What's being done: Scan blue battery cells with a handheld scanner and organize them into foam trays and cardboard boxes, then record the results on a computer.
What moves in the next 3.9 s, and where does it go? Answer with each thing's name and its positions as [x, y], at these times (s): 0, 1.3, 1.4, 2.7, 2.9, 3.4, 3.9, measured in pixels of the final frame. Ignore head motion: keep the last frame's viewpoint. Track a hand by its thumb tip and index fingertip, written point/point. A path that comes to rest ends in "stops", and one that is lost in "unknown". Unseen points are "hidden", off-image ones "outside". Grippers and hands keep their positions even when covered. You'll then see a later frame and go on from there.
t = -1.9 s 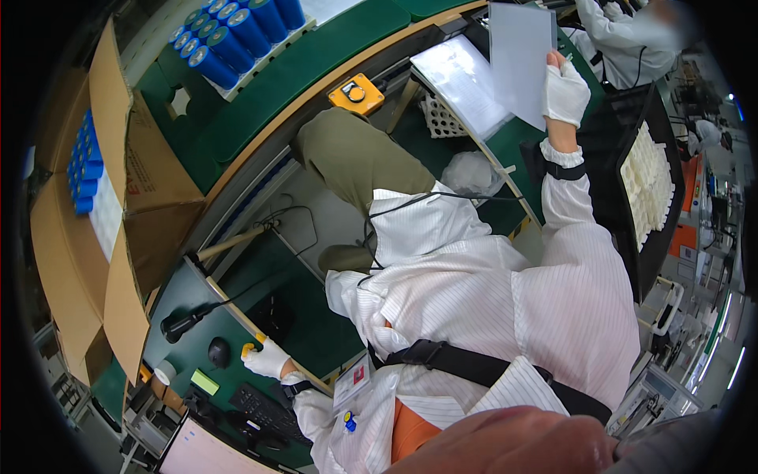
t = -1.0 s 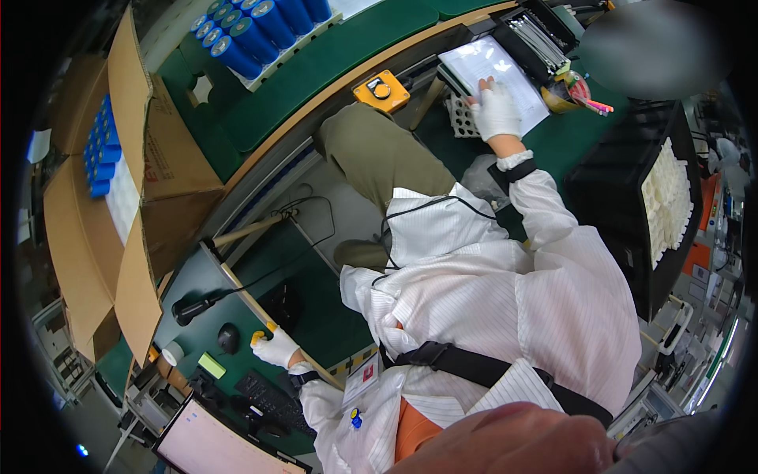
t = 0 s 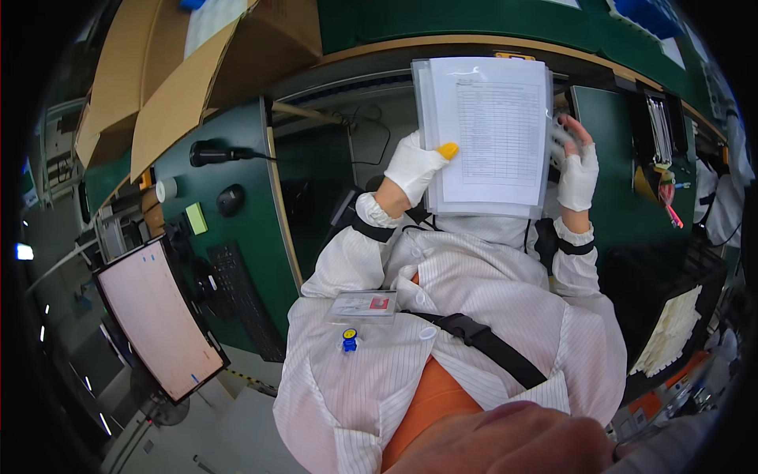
single sheet in a clear plastic sleeve: hidden [570, 138] [581, 143] [545, 147] [558, 143] [556, 138] [574, 143]
left hand: [457, 147]/[454, 137] [474, 162]/[463, 147] [473, 162]/[462, 147] [455, 144]/[460, 144] [447, 141]/[442, 143] [459, 141]/[446, 137] [447, 130]/[444, 130]
right hand: [556, 142]/[556, 122] [595, 162]/[582, 149] [603, 162]/[589, 149] [560, 160]/[567, 145] [576, 162]/[583, 153] [579, 160]/[577, 140] [589, 164]/[587, 143]

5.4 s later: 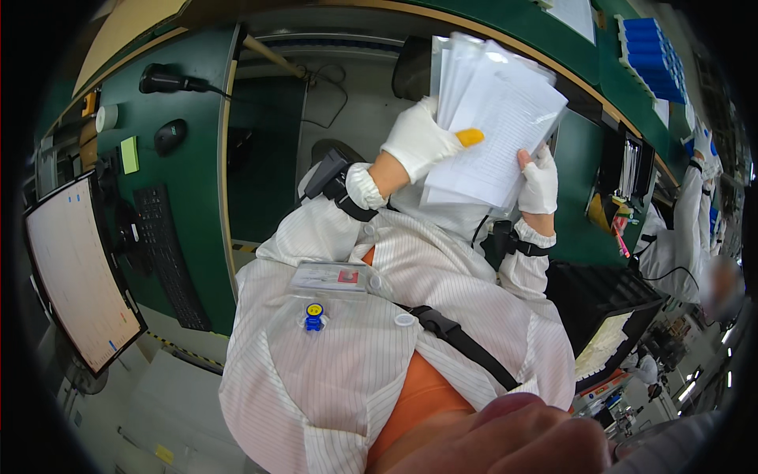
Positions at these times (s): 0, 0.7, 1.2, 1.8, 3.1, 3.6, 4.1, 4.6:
stack of documents in clear plastic sleeves: [493, 122] [522, 170] [556, 144] [564, 151] hidden hidden hidden hidden
left hand: [475, 131]/[453, 113] [471, 170]/[453, 144] [506, 144]/[502, 134] [248, 122]/[253, 109] [219, 172]/[195, 170] [230, 160]/[202, 148] [231, 159]/[206, 148] [231, 146]/[203, 134]
right hand: [521, 147]/[525, 132] [499, 177]/[512, 157] [573, 182]/[576, 174] [564, 174]/[582, 181] [306, 39]/[308, 34] [337, 70]/[338, 64] [286, 94]/[287, 88] [274, 113]/[275, 108]

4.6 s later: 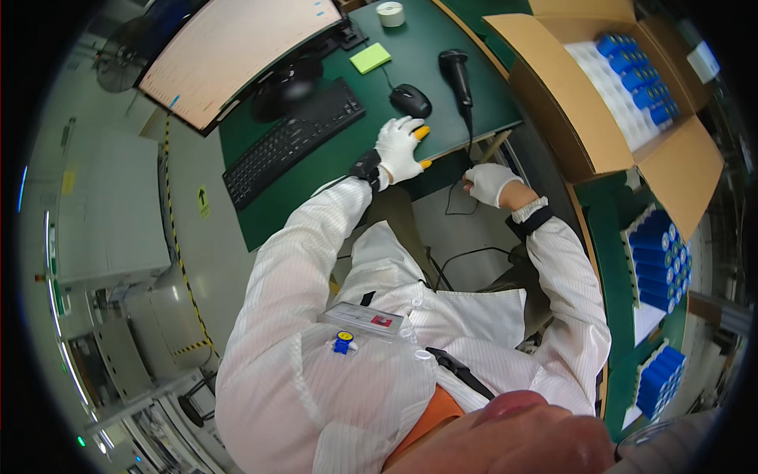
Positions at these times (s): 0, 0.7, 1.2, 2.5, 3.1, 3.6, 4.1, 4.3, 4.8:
right hand: [469, 185]/[470, 182] [519, 220]/[523, 215] [518, 213]/[522, 207] [525, 212]/[528, 208] stops

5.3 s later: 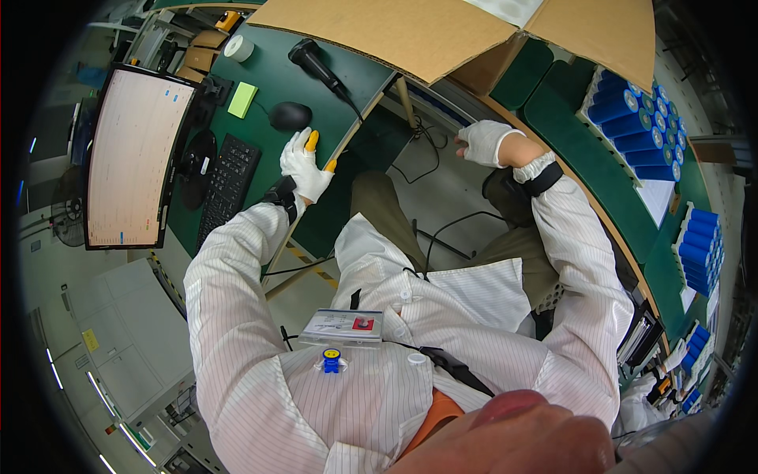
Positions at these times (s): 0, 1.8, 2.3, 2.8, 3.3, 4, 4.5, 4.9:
right hand: [459, 151]/[463, 144] [591, 466]/[504, 472] [676, 386]/[682, 374] [654, 414]/[671, 405] [688, 377]/[698, 379] [653, 319]/[655, 319] [670, 312]/[669, 308] [646, 314]/[640, 315]

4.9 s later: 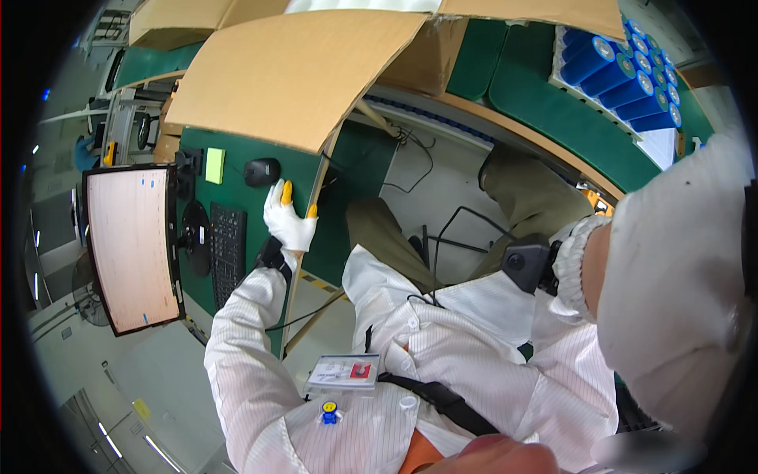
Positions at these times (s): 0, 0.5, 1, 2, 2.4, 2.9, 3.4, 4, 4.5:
right hand: [646, 369]/[633, 382] [638, 468]/outside unknown

